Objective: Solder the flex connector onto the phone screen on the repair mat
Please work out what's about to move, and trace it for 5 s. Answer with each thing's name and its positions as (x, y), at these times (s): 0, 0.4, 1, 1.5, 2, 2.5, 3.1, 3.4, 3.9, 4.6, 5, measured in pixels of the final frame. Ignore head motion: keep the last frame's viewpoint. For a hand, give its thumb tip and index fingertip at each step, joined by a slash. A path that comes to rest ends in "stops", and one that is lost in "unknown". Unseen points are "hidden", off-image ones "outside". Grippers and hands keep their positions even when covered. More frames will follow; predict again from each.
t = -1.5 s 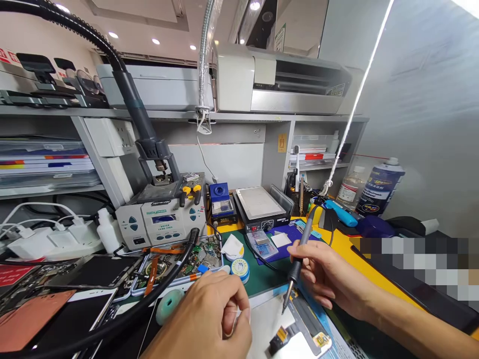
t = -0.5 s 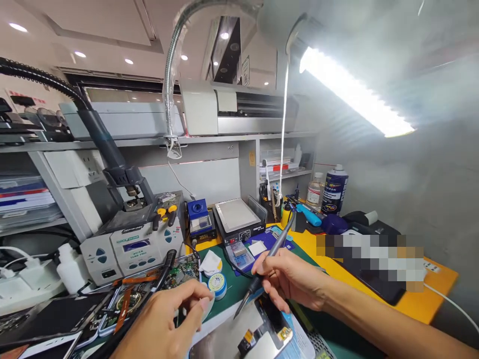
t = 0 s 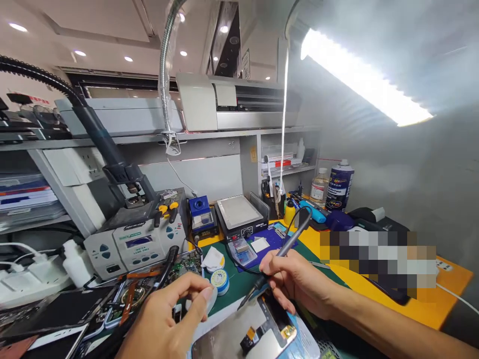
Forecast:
right hand: (258, 255)/(260, 271) (268, 264)/(267, 269) stops

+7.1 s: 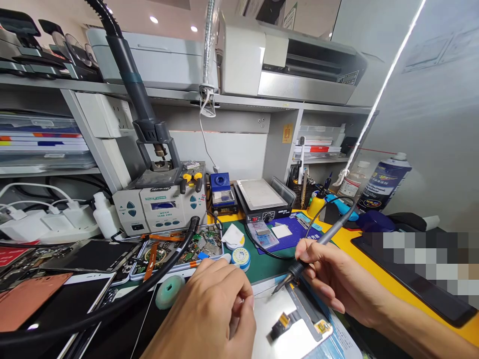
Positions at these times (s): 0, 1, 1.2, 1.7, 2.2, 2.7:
thin solder wire: (260, 298) (261, 298) (261, 299) (261, 299) (256, 287) (254, 283)
left hand: (241, 295)/(245, 311) (250, 292)/(250, 307) (259, 283)/(254, 294) (244, 297)/(246, 314) (241, 285)/(240, 308) (243, 275)/(238, 298)
right hand: (299, 252)/(300, 256) (299, 252)/(300, 255) (300, 252)/(300, 256) (300, 252)/(300, 256) (294, 245)/(304, 261) (292, 239)/(315, 271)

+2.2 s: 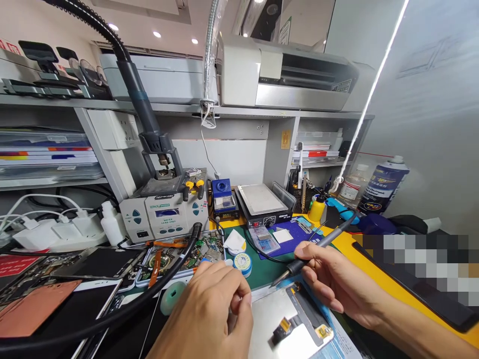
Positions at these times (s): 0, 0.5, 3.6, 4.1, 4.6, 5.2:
grey soldering iron: (311, 254) (313, 252) (327, 250) (332, 245) (328, 245) (323, 249)
left hand: (242, 290)/(242, 312) (244, 279)/(240, 303) unknown
right hand: (294, 249)/(304, 266) (292, 243)/(315, 275) (304, 242)/(318, 257) (309, 237)/(324, 254) (310, 238)/(318, 253) (308, 240)/(327, 258)

